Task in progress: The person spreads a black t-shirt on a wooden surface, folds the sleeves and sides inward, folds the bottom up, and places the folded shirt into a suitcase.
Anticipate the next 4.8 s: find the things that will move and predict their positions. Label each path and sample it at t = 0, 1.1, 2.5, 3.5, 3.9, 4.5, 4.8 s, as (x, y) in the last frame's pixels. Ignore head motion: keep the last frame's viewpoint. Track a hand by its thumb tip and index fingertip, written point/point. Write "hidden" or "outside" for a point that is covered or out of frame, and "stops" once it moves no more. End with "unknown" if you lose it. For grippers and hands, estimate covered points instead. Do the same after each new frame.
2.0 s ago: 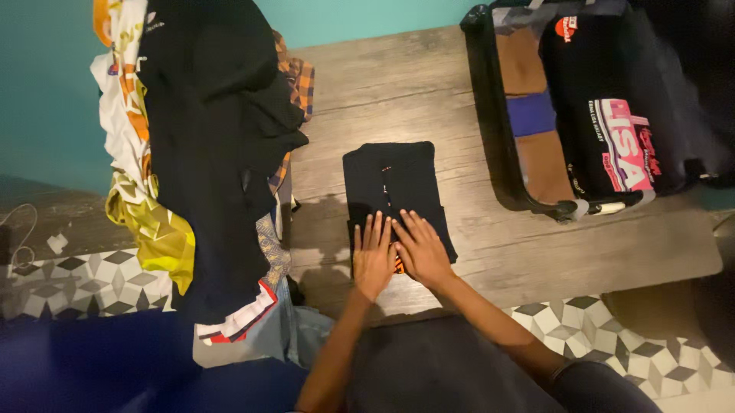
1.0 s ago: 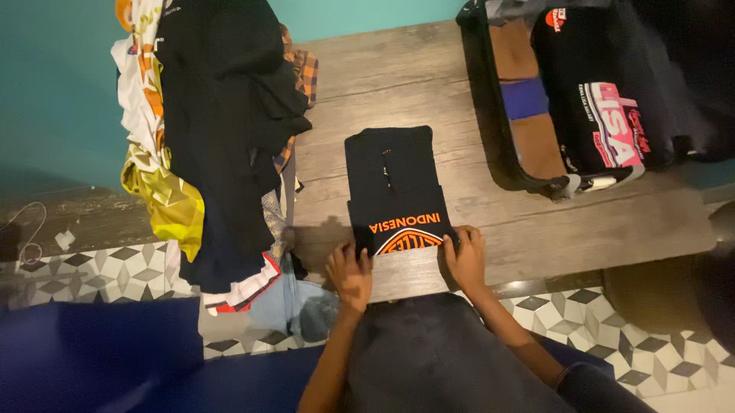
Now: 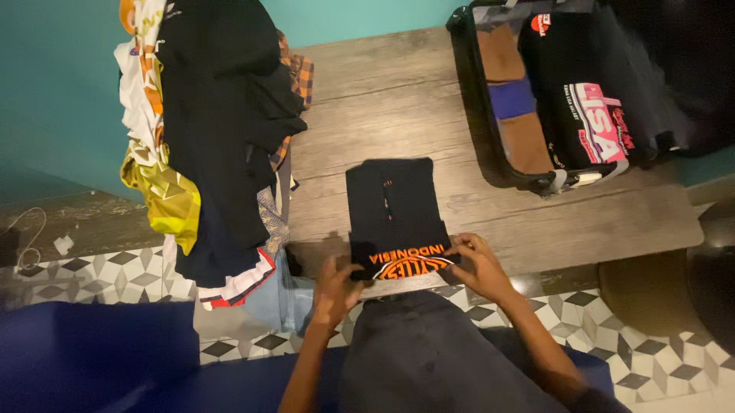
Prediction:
black Harley-Davidson t-shirt: (397, 219) (397, 200) (396, 204) (394, 196) (394, 196) (395, 201) (401, 204)
left hand: (360, 281)/(359, 265) (352, 177)/(351, 187) (357, 184)/(349, 179) (364, 180)/(354, 168) (378, 192)/(368, 170) (368, 238)/(350, 223) (366, 228)/(360, 225)
right hand: (452, 271)/(449, 254) (434, 171)/(438, 165) (431, 172)/(436, 171) (418, 173)/(424, 164) (411, 185)/(415, 160) (421, 181)/(417, 164) (429, 189)/(429, 178)

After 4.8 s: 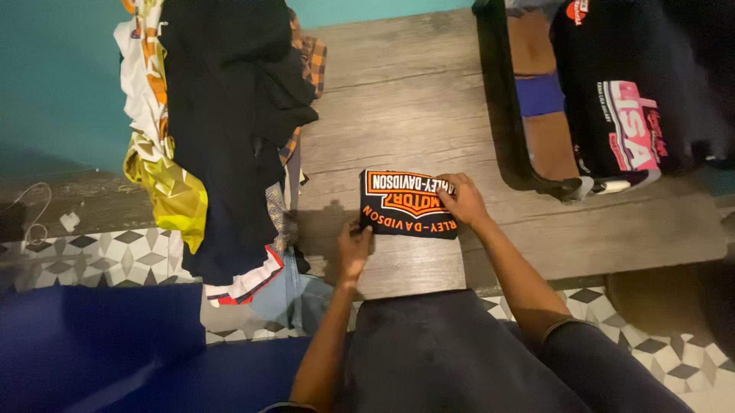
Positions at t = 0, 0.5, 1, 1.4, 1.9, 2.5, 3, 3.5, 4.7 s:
black Harley-Davidson t-shirt: (409, 204) (407, 209) (418, 196) (402, 190) (405, 188) (402, 186) (403, 187) (407, 184) (408, 193)
left hand: (371, 227)/(365, 223) (369, 230)/(363, 222) (392, 227)/(384, 213) (423, 250)/(414, 230) (364, 183)/(354, 178) (358, 162)/(354, 166) (353, 163)/(353, 169) (397, 178)/(388, 156) (397, 220)/(396, 223)
right hand: (440, 190)/(440, 178) (444, 220)/(459, 199) (443, 198)/(459, 183) (438, 180)/(434, 164) (453, 189)/(456, 188) (443, 161)/(448, 170) (454, 156)/(452, 165) (413, 183)/(420, 157) (431, 184)/(434, 163)

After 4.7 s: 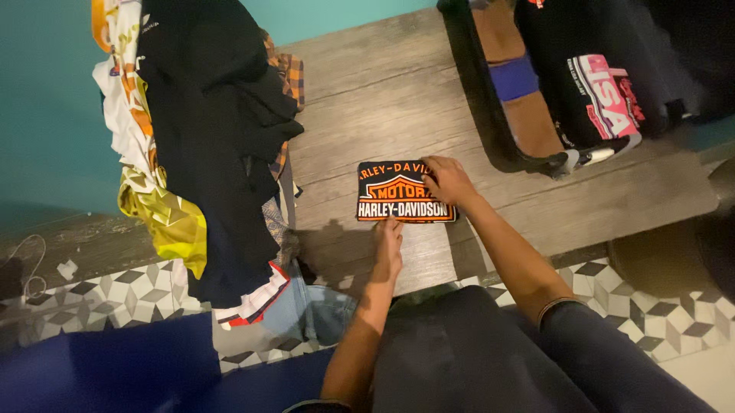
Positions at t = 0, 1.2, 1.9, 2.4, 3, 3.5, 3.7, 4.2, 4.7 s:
black Harley-Davidson t-shirt: (403, 190) (417, 214) (562, 82) (552, 37) (567, 22) (567, 23) (562, 29) (558, 29) (563, 23)
left hand: (396, 218)/(395, 222) (397, 213)/(391, 205) (544, 66)/(532, 60) (537, 45)/(524, 41) (555, 35)/(548, 23) (561, 45)/(543, 24) (559, 20)/outside (549, 27)/(543, 3) (563, 45)/(553, 25)
right hand: (425, 178)/(424, 157) (436, 200)/(437, 191) (590, 71)/(585, 63) (583, 37)/(588, 28) (596, 33)/(604, 15) (567, 27)/(566, 9) (566, 18)/outside (558, 21)/outside (570, 42)/(572, 19)

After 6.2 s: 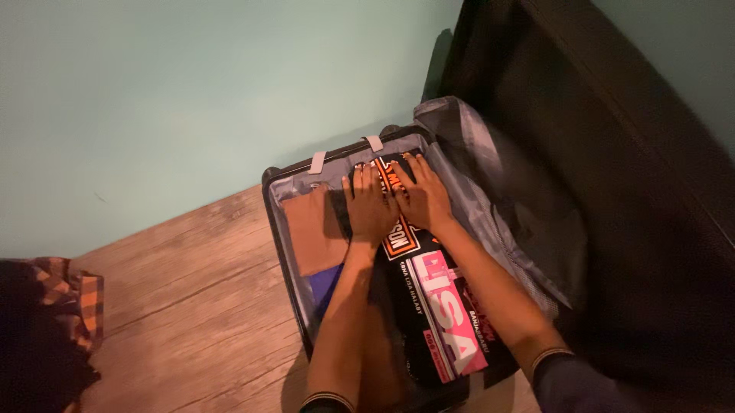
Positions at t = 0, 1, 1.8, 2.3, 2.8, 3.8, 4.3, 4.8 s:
black Harley-Davidson t-shirt: (392, 203) (392, 192) (396, 194) (393, 195) (400, 193) (392, 183) stops
left hand: (391, 192)/(373, 167) (409, 228)/(384, 200) (433, 245)/(381, 204) (431, 251)/(381, 212) (416, 258)/(399, 229) (411, 268)/(379, 252) (392, 261)/(379, 251) (405, 262)/(395, 236)
right hand: (397, 190)/(394, 161) (408, 220)/(407, 190) (373, 192)/(372, 159) (397, 217)/(396, 188) (418, 240)/(423, 206) (430, 277)/(447, 241) (436, 273)/(457, 240) (420, 265)/(434, 227)

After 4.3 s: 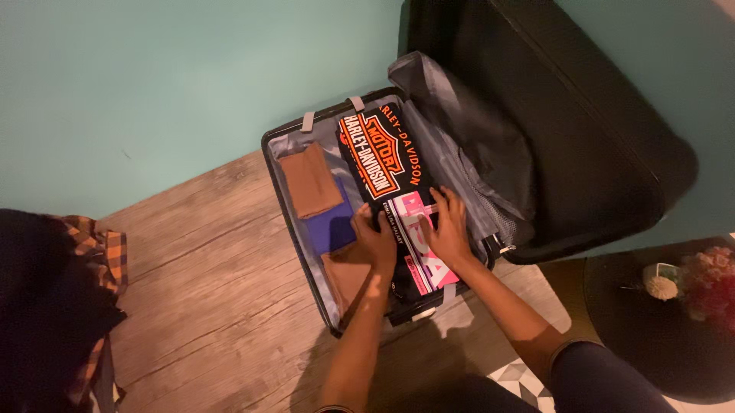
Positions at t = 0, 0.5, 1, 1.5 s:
left hand: (381, 211)/(369, 204) (393, 213)/(383, 191) (393, 225)/(376, 201) (403, 283)/(382, 247)
right hand: (418, 216)/(435, 187) (405, 213)/(416, 180) (406, 214)/(422, 181) (418, 257)/(432, 224)

